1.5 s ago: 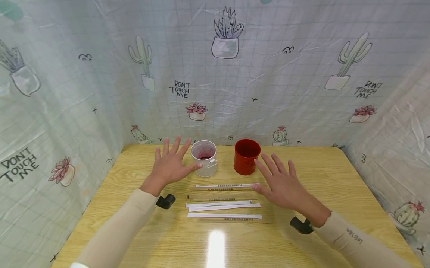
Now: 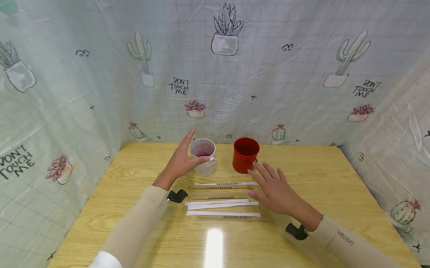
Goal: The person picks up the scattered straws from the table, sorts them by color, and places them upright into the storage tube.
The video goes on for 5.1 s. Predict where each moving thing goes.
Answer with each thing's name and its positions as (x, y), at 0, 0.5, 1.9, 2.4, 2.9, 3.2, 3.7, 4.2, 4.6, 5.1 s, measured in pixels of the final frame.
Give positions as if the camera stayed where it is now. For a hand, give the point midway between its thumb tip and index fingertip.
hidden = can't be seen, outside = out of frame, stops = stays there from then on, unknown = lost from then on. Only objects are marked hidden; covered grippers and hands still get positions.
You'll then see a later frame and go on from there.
white paper-wrapped straw: (226, 184) (226, 184) (225, 184) (225, 185) (225, 187) (226, 189) (229, 189) (228, 184) (223, 177) (218, 166)
brown paper-wrapped straw: (221, 188) (221, 188) (221, 188) (221, 188) (220, 190) (220, 192) (220, 193) (220, 198) (219, 207) (219, 209)
right hand: (248, 182) (246, 182) (241, 185) (241, 186) (242, 189) (242, 190) (246, 190) (247, 188) (241, 184) (233, 176)

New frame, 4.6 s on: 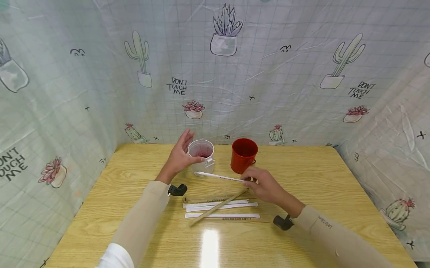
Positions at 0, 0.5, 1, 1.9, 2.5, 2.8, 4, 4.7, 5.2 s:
white paper-wrapped straw: (222, 177) (217, 166) (216, 150) (214, 127) (204, 126) (202, 128) (194, 156) stops
right hand: (240, 185) (233, 176) (226, 166) (215, 146) (203, 145) (202, 147) (233, 181) (241, 199) (237, 202)

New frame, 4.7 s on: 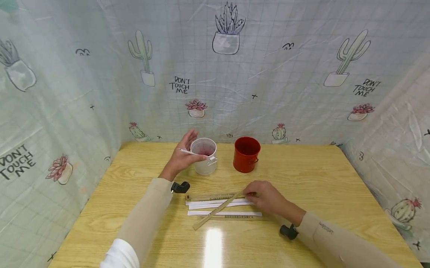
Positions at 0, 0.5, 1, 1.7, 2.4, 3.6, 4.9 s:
white paper-wrapped straw: (219, 202) (219, 201) (219, 201) (220, 202) (223, 197) (213, 169) (192, 143)
brown paper-wrapped straw: (222, 207) (222, 207) (222, 207) (226, 208) (233, 205) (228, 233) (228, 233)
right hand: (243, 198) (239, 200) (237, 203) (240, 203) (249, 193) (242, 168) (203, 150)

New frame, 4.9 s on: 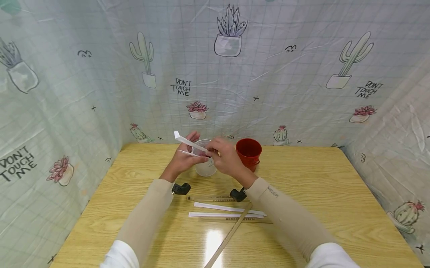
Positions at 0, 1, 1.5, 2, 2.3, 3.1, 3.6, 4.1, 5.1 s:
white paper-wrapped straw: (193, 145) (199, 150) (200, 150) (204, 136) (203, 127) (196, 151) stops
right hand: (205, 152) (205, 157) (197, 149) (201, 141) (202, 136) (202, 154) (226, 176) (251, 205) (253, 208)

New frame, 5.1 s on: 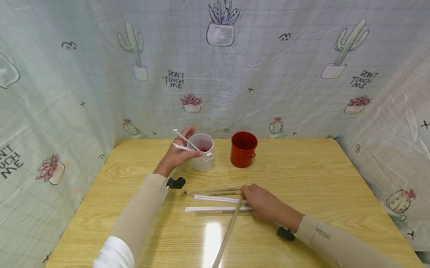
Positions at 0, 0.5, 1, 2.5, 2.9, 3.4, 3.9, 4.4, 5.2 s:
white paper-wrapped straw: (227, 199) (229, 179) (229, 173) (206, 126) (195, 132) (191, 142) stops
white paper-wrapped straw: (222, 208) (222, 208) (222, 208) (222, 208) (222, 208) (222, 208) (222, 208) (221, 210) (218, 197)
brown paper-wrapped straw: (229, 230) (233, 217) (235, 223) (235, 223) (235, 223) (235, 223) (235, 223) (235, 223) (237, 218)
right hand: (249, 201) (252, 183) (255, 179) (204, 141) (199, 147) (209, 155) (247, 196) (246, 207) (243, 206)

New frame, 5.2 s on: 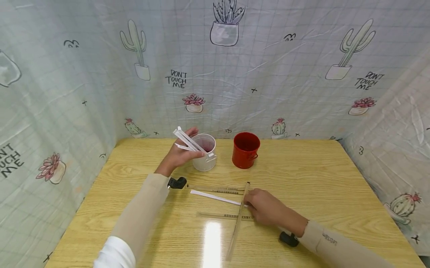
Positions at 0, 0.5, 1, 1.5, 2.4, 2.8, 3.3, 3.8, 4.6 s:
white paper-wrapped straw: (220, 199) (223, 194) (234, 188) (244, 165) (241, 140) (222, 122) (198, 134) stops
brown paper-wrapped straw: (239, 220) (240, 214) (245, 211) (249, 221) stops
right hand: (245, 208) (253, 201) (266, 188) (273, 172) (244, 160) (218, 147) (202, 150) (209, 156) (238, 182)

